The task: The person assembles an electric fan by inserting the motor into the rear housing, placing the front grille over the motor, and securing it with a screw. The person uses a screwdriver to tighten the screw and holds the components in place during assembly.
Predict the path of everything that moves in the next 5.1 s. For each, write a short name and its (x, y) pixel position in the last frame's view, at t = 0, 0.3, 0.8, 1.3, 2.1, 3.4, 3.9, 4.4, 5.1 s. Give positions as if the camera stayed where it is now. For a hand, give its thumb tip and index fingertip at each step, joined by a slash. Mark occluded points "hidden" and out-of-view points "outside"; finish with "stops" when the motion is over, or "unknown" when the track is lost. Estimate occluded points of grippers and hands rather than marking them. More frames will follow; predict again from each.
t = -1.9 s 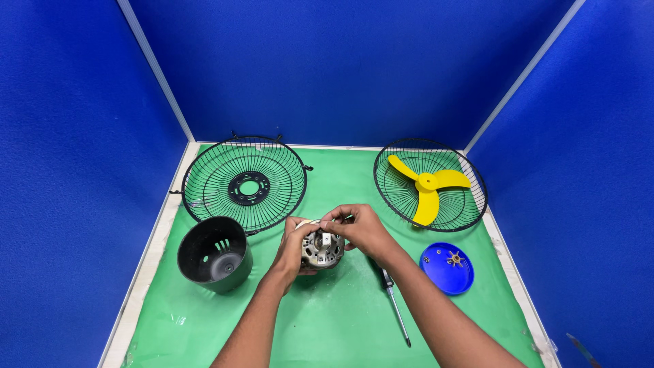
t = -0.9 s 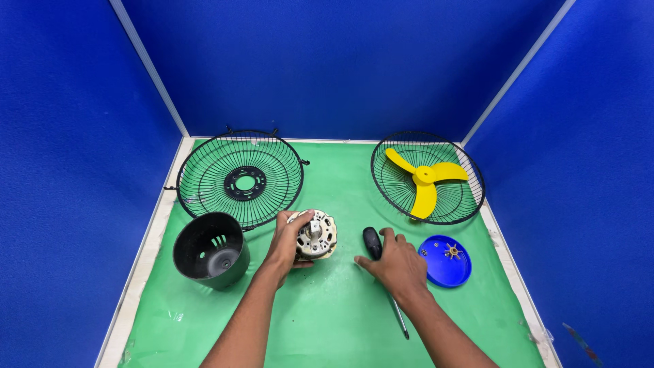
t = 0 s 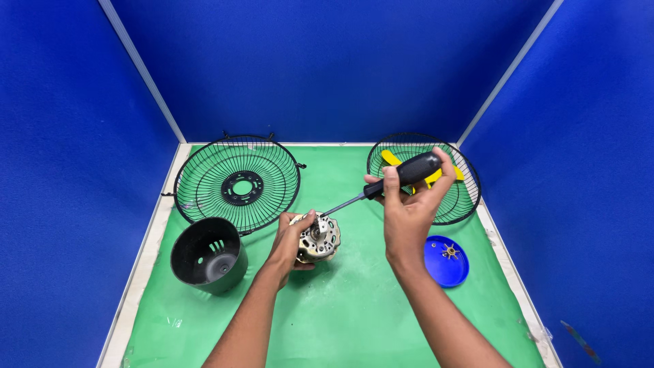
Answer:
black-handled screwdriver: (380, 186) (370, 187) (351, 185) (358, 188) (341, 188) (323, 182) (325, 181) (331, 178) (340, 182)
right hand: (389, 169)/(433, 149) (373, 174)/(413, 151) (348, 180)/(381, 146) (373, 177)/(396, 152) (351, 175)/(357, 149) (331, 164)/(328, 142) (325, 161)/(330, 136) (327, 161)/(340, 139) (354, 161)/(347, 136)

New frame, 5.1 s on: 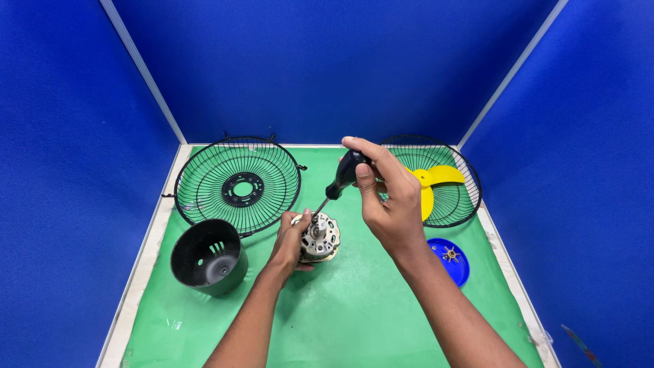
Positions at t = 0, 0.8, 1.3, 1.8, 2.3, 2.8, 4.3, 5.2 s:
black-handled screwdriver: (340, 184) (343, 183) (340, 184) (342, 182) (342, 180) (341, 179) (398, 224) (362, 286)
left hand: (308, 209)/(306, 221) (308, 210)/(305, 221) (309, 209)/(306, 221) (309, 209)/(306, 221) (308, 208)/(305, 221) (307, 208)/(305, 220) (291, 208)/(294, 216) (288, 223)/(283, 242)
right hand: (355, 162)/(348, 138) (337, 167)/(365, 143) (349, 170)/(354, 146) (358, 167)/(357, 141) (351, 166)/(360, 142) (343, 168)/(356, 144) (435, 158)/(419, 156) (322, 229)/(326, 223)

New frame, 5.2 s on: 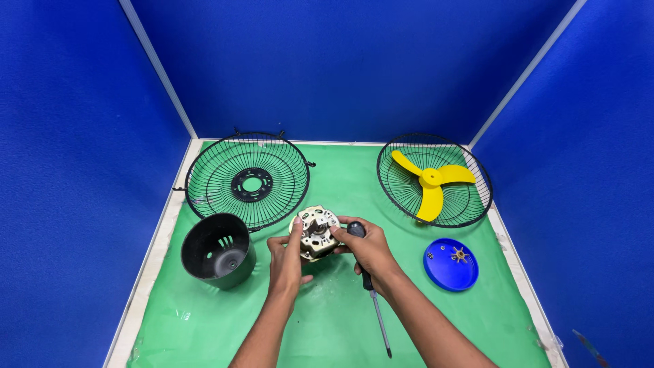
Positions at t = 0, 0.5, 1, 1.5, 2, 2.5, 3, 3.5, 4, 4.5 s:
metal fan motor: (316, 233) (321, 245) (323, 247) (321, 248) (323, 247) (323, 247) (327, 246) (329, 237) stops
black-handled screwdriver: (370, 286) (373, 279) (373, 277) (355, 234) (385, 241) (353, 227) (387, 264) (397, 203) (384, 196) (382, 198)
left hand: (297, 221)/(292, 239) (317, 226)/(306, 225) (323, 232)/(309, 225) (319, 229)/(308, 227) (322, 229)/(309, 227) (325, 231)/(309, 227) (328, 231)/(310, 227) (326, 219)/(320, 222) (321, 216)/(318, 221) (322, 216)/(319, 221)
right hand: (331, 227)/(336, 221) (334, 227)/(335, 227) (333, 227)/(334, 228) (326, 228)/(332, 222) (328, 233)/(331, 223) (332, 229)/(337, 226) (347, 211)/(352, 213) (407, 167)/(422, 156) (399, 172)/(421, 167) (394, 178)/(416, 172)

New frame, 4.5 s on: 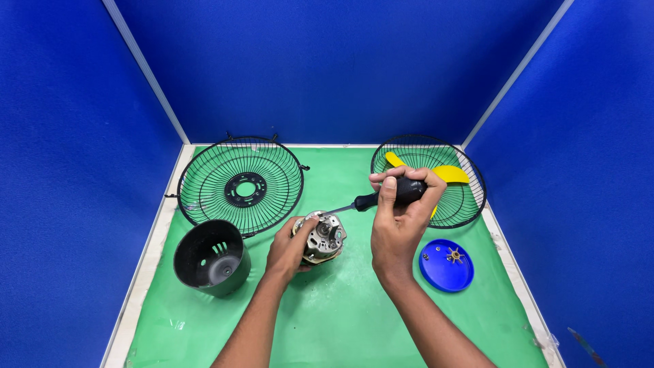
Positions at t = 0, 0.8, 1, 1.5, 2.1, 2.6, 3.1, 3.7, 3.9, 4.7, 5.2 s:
black-handled screwdriver: (374, 199) (363, 191) (357, 189) (353, 186) (350, 183) (350, 181) (353, 180) (342, 184) (344, 183) (350, 184) (405, 213)
left hand: (315, 219)/(313, 224) (316, 220)/(315, 224) (313, 219)/(313, 224) (317, 222)/(316, 226) (310, 219)/(311, 223) (317, 222)/(316, 225) (313, 221)/(313, 224) (315, 222)/(316, 225) (315, 221)/(317, 226) (311, 220)/(312, 224) (300, 224)/(305, 224)
right hand: (385, 179)/(406, 174) (372, 171)/(388, 157) (385, 177)/(387, 154) (366, 167)/(372, 150) (362, 168)/(372, 150) (368, 167)/(372, 136) (359, 161)/(374, 137) (346, 170)/(353, 145) (348, 168)/(355, 144) (358, 169)/(372, 149) (454, 170)/(450, 158)

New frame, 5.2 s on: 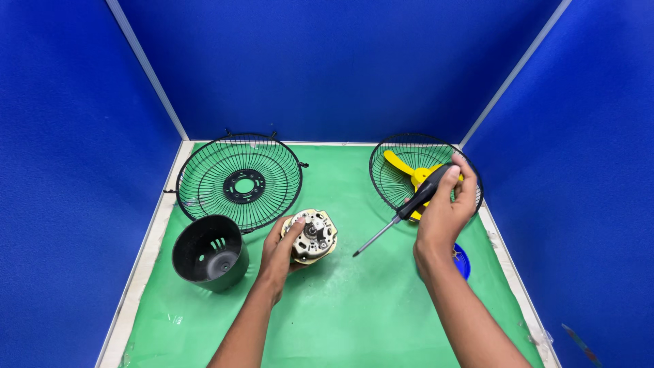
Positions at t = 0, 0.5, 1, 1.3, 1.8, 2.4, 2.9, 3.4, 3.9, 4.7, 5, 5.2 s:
metal fan motor: (311, 236) (318, 221) (328, 232) (314, 228) (316, 227) (327, 220) (332, 227) (331, 226) (326, 217) (329, 204) (333, 216) (340, 214)
black-handled screwdriver: (406, 210) (369, 255) (361, 262) stops
left hand: (300, 219)/(305, 220) (289, 205)/(320, 208) (299, 224)/(337, 226) (292, 227)/(330, 225) (303, 230)/(339, 229) (320, 241)/(343, 239) (295, 257)/(292, 260) (342, 232)/(312, 230) (338, 224)/(312, 217) (347, 227)/(306, 185) (342, 248)/(324, 197) (344, 249)/(341, 200)
right hand: (455, 168)/(451, 156) (378, 220)/(391, 202) (367, 237)/(365, 218) (354, 241)/(346, 233) (351, 221)/(345, 220) (355, 208)/(355, 208) (358, 206)/(358, 205) (353, 207)/(352, 204) (346, 202)/(347, 196) (375, 221)/(368, 215) (361, 245)/(355, 240) (362, 247)/(356, 239)

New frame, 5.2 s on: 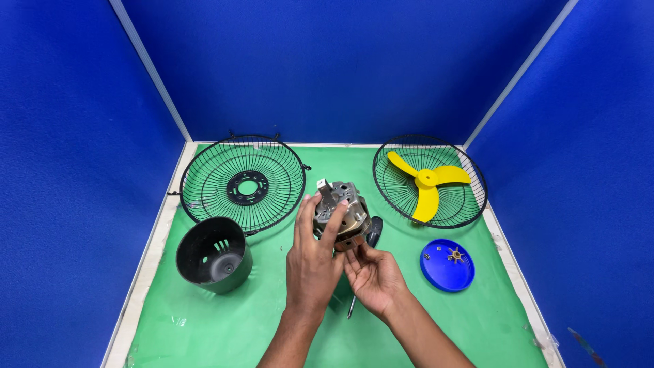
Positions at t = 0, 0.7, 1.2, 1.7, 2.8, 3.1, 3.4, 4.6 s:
metal fan motor: (341, 215) (338, 210) (325, 213) (332, 218) (369, 212) (368, 200) (352, 203) (330, 225)
black plastic motor housing: (215, 256) (215, 256) (215, 256) (215, 256) (215, 262) (269, 251) (314, 236) (331, 251)
left hand: (345, 251)/(341, 202) (349, 239)/(324, 192) (337, 230)/(300, 202) (329, 225)/(317, 214) (256, 269)/(166, 263) (294, 276)/(232, 242) (333, 268)/(285, 217) (341, 251)/(318, 198)
right hand: (364, 248)/(357, 239) (365, 228)/(349, 227) (368, 207)/(357, 203) (354, 217)/(345, 214) (399, 213)/(353, 225) (399, 199)/(363, 212) (385, 193)/(359, 208) (358, 198)/(363, 202)

